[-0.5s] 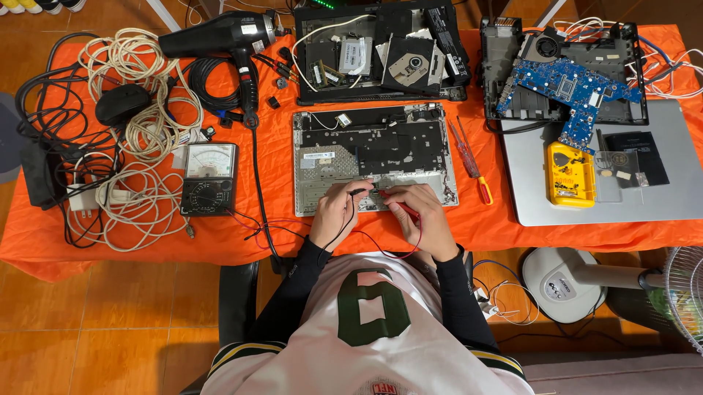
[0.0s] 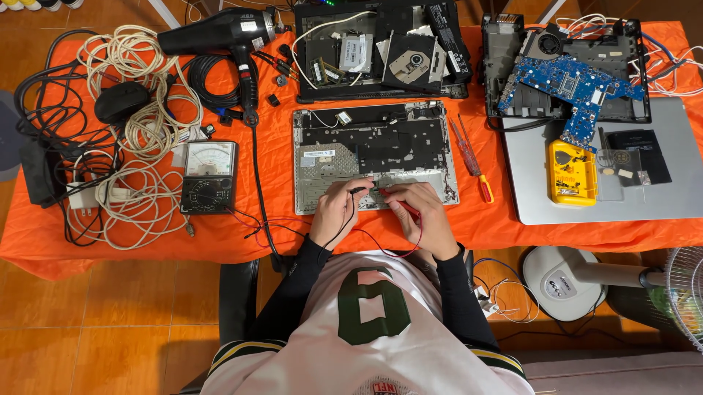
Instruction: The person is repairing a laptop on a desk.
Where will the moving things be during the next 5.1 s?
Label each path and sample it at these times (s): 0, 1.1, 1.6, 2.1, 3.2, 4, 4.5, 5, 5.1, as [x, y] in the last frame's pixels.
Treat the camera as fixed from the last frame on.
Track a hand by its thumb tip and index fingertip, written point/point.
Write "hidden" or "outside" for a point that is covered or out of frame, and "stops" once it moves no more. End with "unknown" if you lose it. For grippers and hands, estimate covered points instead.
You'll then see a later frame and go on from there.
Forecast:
black multimeter probe: [357, 190] [357, 190] [357, 191] [357, 192] [357, 201] [353, 205] stops
left hand: [356, 191]/[367, 181] [357, 192]/[368, 182] [356, 193]/[368, 183] [356, 193]/[367, 183] [358, 202]/[366, 192] [351, 205]/[362, 196] stops
right hand: [390, 205]/[389, 198] [391, 205]/[390, 200] [391, 206]/[390, 201] [390, 206]/[390, 201] [390, 212]/[389, 210] stops

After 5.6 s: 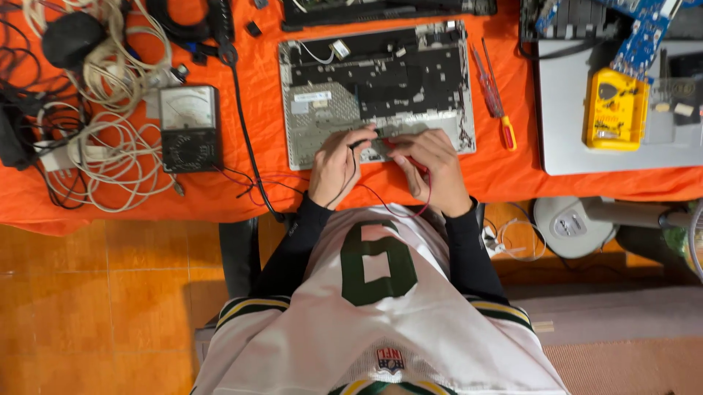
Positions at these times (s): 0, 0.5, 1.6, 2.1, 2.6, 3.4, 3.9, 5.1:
black multimeter probe: [358, 143] [356, 143] [353, 144] [375, 168] [390, 173] [149, 151] outside hidden
red multimeter probe: [411, 159] [409, 161] [404, 163] [415, 169] [398, 171] [173, 129] outside hidden
left hand: [358, 140]/[369, 129] [355, 142]/[368, 131] [351, 142]/[363, 134] [370, 158]/[384, 146] [384, 176]/[397, 160] [164, 144]/[152, 135] outside [31, 133]/outside
right hand: [396, 156]/[395, 153] [395, 158]/[394, 156] [392, 161]/[391, 159] [396, 160]/[402, 150] [397, 164]/[397, 135] [376, 175]/[378, 144] [376, 166]/[374, 147] [386, 160]/[383, 147]

